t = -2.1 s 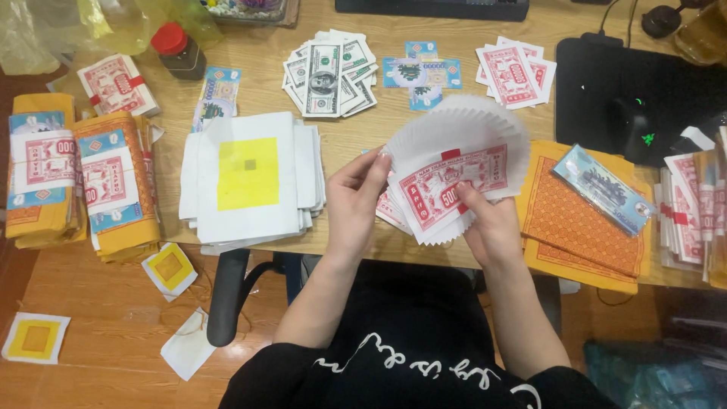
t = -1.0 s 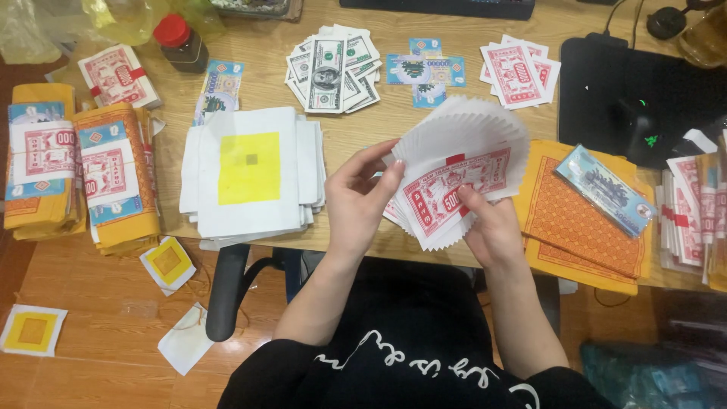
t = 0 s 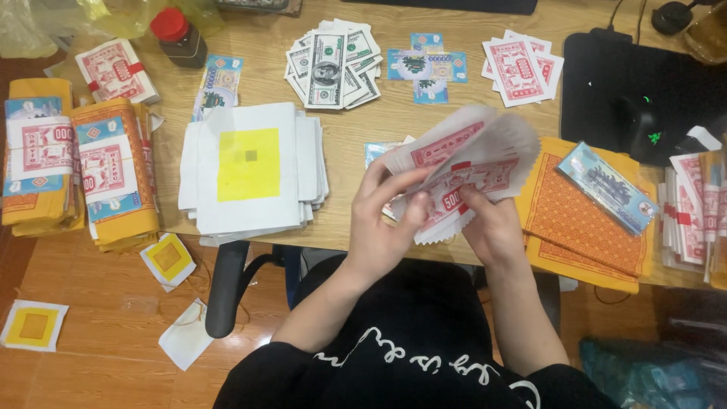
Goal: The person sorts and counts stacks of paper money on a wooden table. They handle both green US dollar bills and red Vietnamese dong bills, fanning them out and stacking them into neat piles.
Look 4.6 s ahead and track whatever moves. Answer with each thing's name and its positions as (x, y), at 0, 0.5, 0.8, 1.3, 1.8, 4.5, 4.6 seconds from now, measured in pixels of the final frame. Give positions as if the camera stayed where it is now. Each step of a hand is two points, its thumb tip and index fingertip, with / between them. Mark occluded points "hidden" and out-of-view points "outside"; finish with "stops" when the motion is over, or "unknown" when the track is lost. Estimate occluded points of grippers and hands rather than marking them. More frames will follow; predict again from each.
fanned stack of red paper notes: (460, 176) (455, 208) (454, 218) (441, 218) (404, 180) stops
first batch of red paper notes: hidden hidden hidden (452, 166) (548, 54) (526, 74) (526, 74)
left hand: (427, 194)/(427, 169) (431, 204)/(437, 187) (433, 211)/(438, 190) (419, 207)/(422, 186) (386, 168)/(383, 156) (494, 403)/(470, 400) (492, 405)/(474, 403)
right hand: (459, 186)/(468, 155) (577, 179)/(502, 144) (506, 192)/(458, 123) (461, 173)/(462, 159) (569, 54)/(573, 54) unknown

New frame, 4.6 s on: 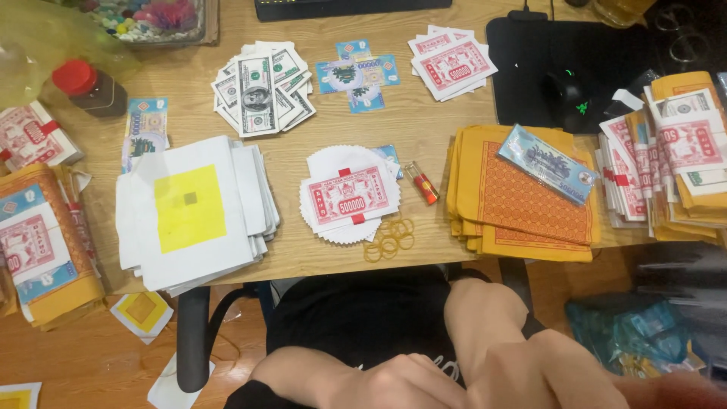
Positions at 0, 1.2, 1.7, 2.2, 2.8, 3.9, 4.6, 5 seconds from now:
fanned stack of red paper notes: (349, 195) (349, 195) (349, 195) (349, 195) (344, 196) (349, 179) (361, 180) (369, 189)
right hand: (707, 400)/outside (612, 326)/(652, 372) (669, 347)/(687, 378) (560, 214)/(530, 225) (353, 170)/(369, 147) (376, 170)/(370, 143) (397, 163)/(404, 102) (397, 179)/(402, 129)

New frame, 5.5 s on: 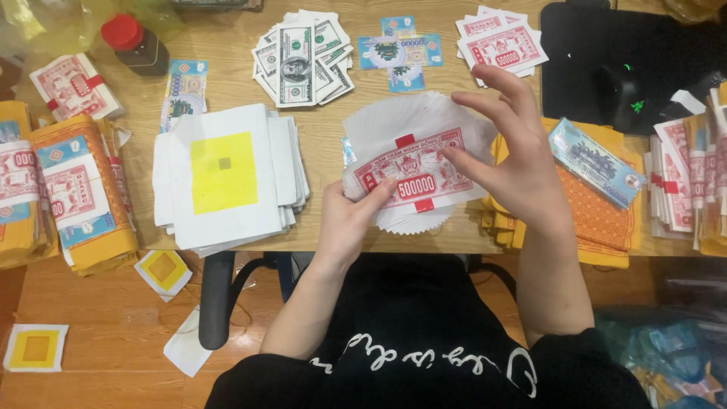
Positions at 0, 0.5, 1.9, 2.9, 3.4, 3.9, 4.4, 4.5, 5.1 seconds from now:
fanned stack of red paper notes: (415, 166) (412, 167) (390, 165) (380, 161) stops
second batch of red paper notes: hidden hidden hidden (402, 146) (411, 148) (408, 131) (399, 135) (400, 132) (497, 32)
left hand: (395, 183)/(395, 180) (395, 183)/(395, 180) (376, 178)/(374, 173) (387, 158)/(375, 129) (381, 134)/(378, 126) (375, 141)/(374, 116) (377, 145)/(383, 123) (379, 144)/(383, 126) (356, 132)/(359, 125)
right hand: (444, 146)/(453, 99) (437, 143)/(445, 94) (425, 140)/(416, 117) (420, 149)/(413, 101) (410, 140)/(416, 120) (411, 137)/(411, 120) (419, 141)/(406, 122) (415, 142)/(405, 123) (528, 46)/(525, 47)

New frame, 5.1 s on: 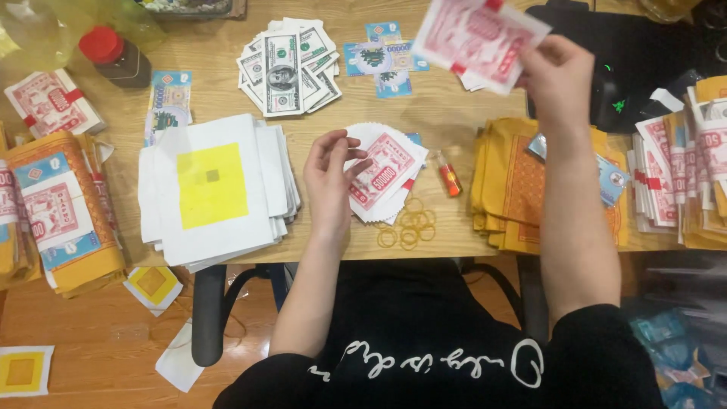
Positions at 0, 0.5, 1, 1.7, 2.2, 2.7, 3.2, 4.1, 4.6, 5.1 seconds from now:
third batch of red paper notes: hidden hidden hidden hidden hidden (382, 163) (390, 146) (363, 122) (506, 34) (482, 55)
left hand: (343, 142)/(347, 135) (357, 156)/(363, 149) (388, 190)/(384, 188) (384, 191)/(382, 190) (385, 190)/(382, 190) (373, 151)/(361, 130) (374, 151)/(381, 142) (348, 142)/(342, 131) (367, 171)/(362, 154) (381, 186)/(384, 174)
right hand: (510, 52)/(507, 53) (519, 58)/(530, 62) (399, 125)/(380, 117) (391, 129)/(367, 124) (371, 145)/(362, 109) (385, 148)/(369, 89) (395, 129)/(385, 70) (402, 119)/(405, 114) (533, 30)/(537, 29) (484, 41)/(481, 32)

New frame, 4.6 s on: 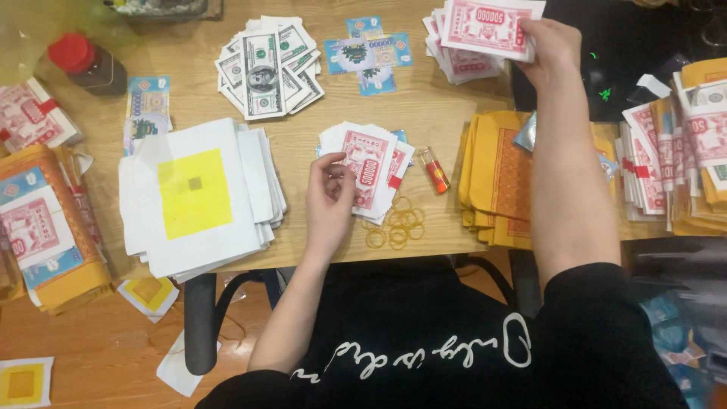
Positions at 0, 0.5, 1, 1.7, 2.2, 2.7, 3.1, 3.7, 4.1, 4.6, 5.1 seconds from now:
fanned stack of red paper notes: (369, 168) (369, 168) (369, 168) (369, 168) (346, 179) (354, 200) (351, 183) (369, 193) (362, 196) (361, 203) (366, 204)
third batch of red paper notes: (491, 26) (464, 50) (462, 57) stops
left hand: (352, 173)/(347, 156) (368, 188)/(370, 175) (366, 189)/(370, 181) (365, 189)/(369, 183) (364, 189)/(369, 182) (366, 170)/(332, 151) (366, 159)/(355, 159) (347, 136)/(346, 128) (332, 132)/(341, 128) (330, 139)/(325, 118) (343, 142)/(329, 110)
right hand: (518, 21)/(522, 20) (467, 36)/(464, 26) (387, 134)/(387, 121) (365, 146)/(382, 123) (362, 155)/(371, 125) (380, 163)/(377, 135) (395, 161)/(401, 122) (395, 168)/(404, 137) (396, 173)/(405, 138) stops

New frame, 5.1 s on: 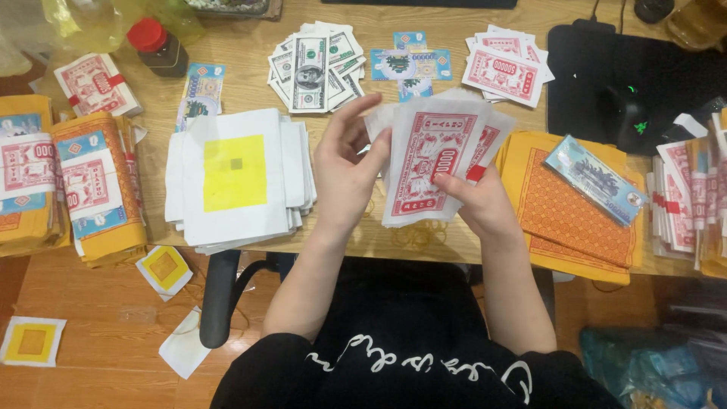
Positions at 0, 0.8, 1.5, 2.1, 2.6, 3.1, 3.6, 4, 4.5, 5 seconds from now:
fanned stack of red paper notes: (437, 159) (435, 161) (407, 185) (383, 158) (367, 151) (366, 151) (378, 148) (419, 169) stops
fourth batch of red paper notes: hidden hidden (410, 155) (524, 51) (468, 96) (520, 55) (507, 69) (497, 74) stops
left hand: (390, 133)/(381, 103) (408, 175)/(414, 162) (395, 193)/(400, 177) (378, 170)/(379, 168) (376, 163)/(378, 158) (373, 164)/(375, 159) (387, 162)/(385, 159) (405, 164)/(404, 165) (393, 157)/(399, 159) (382, 152)/(371, 132)
right hand: (431, 176)/(442, 141) (407, 175)/(415, 151) (429, 166)/(432, 142) (547, 38)/(546, 39) (480, 92)/(481, 84) (545, 31)/(544, 30) (537, 48)/(527, 55) (418, 176)/(415, 166) (423, 181)/(415, 172) (428, 181)/(419, 173)

